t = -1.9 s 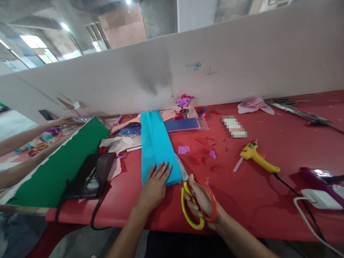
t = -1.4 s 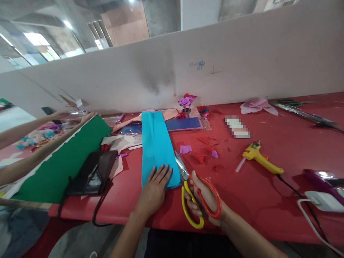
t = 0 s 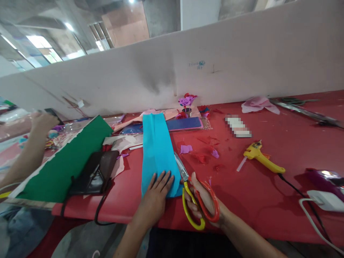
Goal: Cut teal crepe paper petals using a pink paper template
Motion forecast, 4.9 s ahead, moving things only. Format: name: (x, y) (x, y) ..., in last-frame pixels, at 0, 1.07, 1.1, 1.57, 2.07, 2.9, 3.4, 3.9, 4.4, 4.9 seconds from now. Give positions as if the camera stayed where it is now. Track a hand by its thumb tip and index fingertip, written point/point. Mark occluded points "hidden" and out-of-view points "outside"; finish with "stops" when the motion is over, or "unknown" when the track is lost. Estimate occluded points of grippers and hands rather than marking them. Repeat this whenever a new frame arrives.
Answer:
red and yellow handled scissors: (192, 191) (191, 190) (191, 190) (197, 197) (200, 200) (193, 191) (194, 190) (191, 183) (192, 184) (193, 185)
teal crepe paper strip: (159, 153) (159, 156) (159, 156) (160, 157) (160, 157) (161, 157) (161, 160) (161, 161) (161, 158) (161, 158)
left hand: (159, 193)/(175, 177) (159, 200)/(176, 183) (159, 200)/(176, 183) (163, 185)/(166, 172) unknown
right hand: (193, 171)/(188, 198) (189, 169)/(181, 183) (189, 170)/(181, 183) (197, 175)/(195, 203) (201, 178)/(195, 206) (193, 172)/(190, 191) (194, 172)/(190, 196) (191, 167)/(187, 188) (194, 165)/(190, 184) (194, 165)/(184, 179)

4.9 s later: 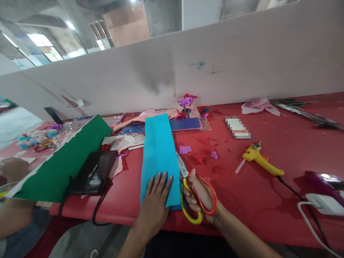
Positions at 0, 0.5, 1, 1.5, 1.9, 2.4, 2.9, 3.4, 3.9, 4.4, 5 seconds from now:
red and yellow handled scissors: (191, 187) (191, 187) (191, 183) (189, 180) (188, 179) (189, 177) (187, 175) (188, 174) (186, 173) (184, 173) (186, 176)
teal crepe paper strip: (160, 159) (160, 159) (160, 160) (160, 160) (160, 161) (161, 163) (160, 164) (161, 165) (159, 166) stops
right hand: (192, 167)/(182, 181) (194, 167)/(188, 187) (191, 165)/(187, 184) (191, 163)/(184, 179) (189, 162)/(185, 181) (190, 161)/(182, 174) (187, 158)/(180, 173) (188, 157)/(185, 176) (184, 157)/(180, 173) (185, 157)/(179, 173) (186, 160)/(184, 179)

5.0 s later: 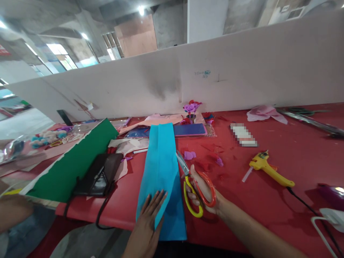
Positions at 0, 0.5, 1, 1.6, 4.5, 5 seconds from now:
red and yellow handled scissors: (191, 182) (192, 182) (188, 176) (188, 176) (186, 162) (184, 158)
left hand: (158, 215)/(163, 195) (152, 209)/(151, 198) (158, 214)/(159, 198) (157, 212)/(158, 197) unknown
right hand: (191, 166)/(190, 186) (192, 166)/(190, 187) (189, 161)/(185, 178) (185, 160)/(184, 176) (188, 149)/(182, 163) (187, 145)/(180, 157)

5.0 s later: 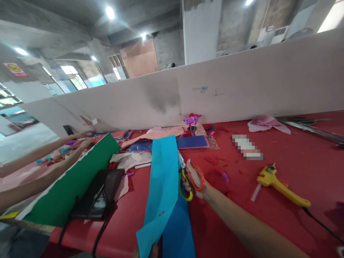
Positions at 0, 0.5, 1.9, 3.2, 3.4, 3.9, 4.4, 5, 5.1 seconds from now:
red and yellow handled scissors: (187, 173) (187, 175) (188, 171) (185, 163) (184, 161) (183, 159) (184, 152) (187, 158) (186, 158)
right hand: (189, 159)/(182, 173) (189, 160)/(184, 174) (191, 159)/(183, 170) (189, 153)/(181, 163) (188, 151)/(180, 161) (187, 149)/(180, 158) (187, 143)/(181, 153) (187, 148)/(183, 159) (186, 148)/(183, 159)

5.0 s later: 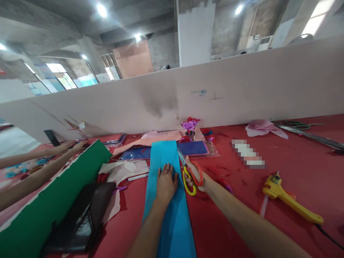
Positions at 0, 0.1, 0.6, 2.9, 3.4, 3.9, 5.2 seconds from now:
red and yellow handled scissors: (188, 170) (187, 170) (183, 165) (228, 216) (241, 243) stops
teal crepe paper strip: (168, 198) (168, 198) (168, 197) (165, 217) (202, 229) (218, 198) (143, 191)
teal crepe paper strip: hidden hidden hidden hidden (168, 197) (168, 204) (140, 156)
left hand: (176, 173)/(173, 166) (175, 173)/(173, 167) (175, 174)/(173, 166) (147, 181)/(147, 180) (196, 188)/(198, 185) (163, 182)/(162, 177) (126, 199)/(141, 192)
right hand: (187, 157)/(183, 170) (186, 156)/(183, 169) (185, 152)/(179, 163) (230, 220)/(223, 206) (207, 202)/(201, 177) (215, 189)/(212, 194) (273, 240)/(253, 229)

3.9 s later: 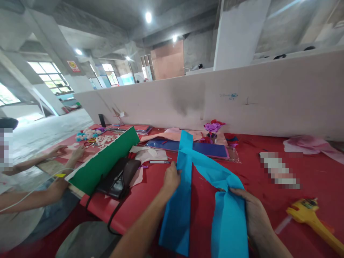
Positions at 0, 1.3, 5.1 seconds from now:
teal crepe paper strip: (228, 195) (167, 164) (193, 234)
teal crepe paper strip: (180, 190) (152, 157) (152, 157)
left hand: (179, 170)/(178, 167) (153, 168)/(163, 167) (131, 202)/(121, 208)
right hand: (227, 186)/(223, 190) (274, 233)/(255, 219) outside

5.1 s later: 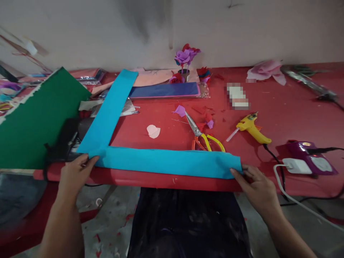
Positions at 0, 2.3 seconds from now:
teal crepe paper strip: (167, 162) (179, 164)
left hand: (100, 159)/(88, 167) (161, 171)/(163, 153)

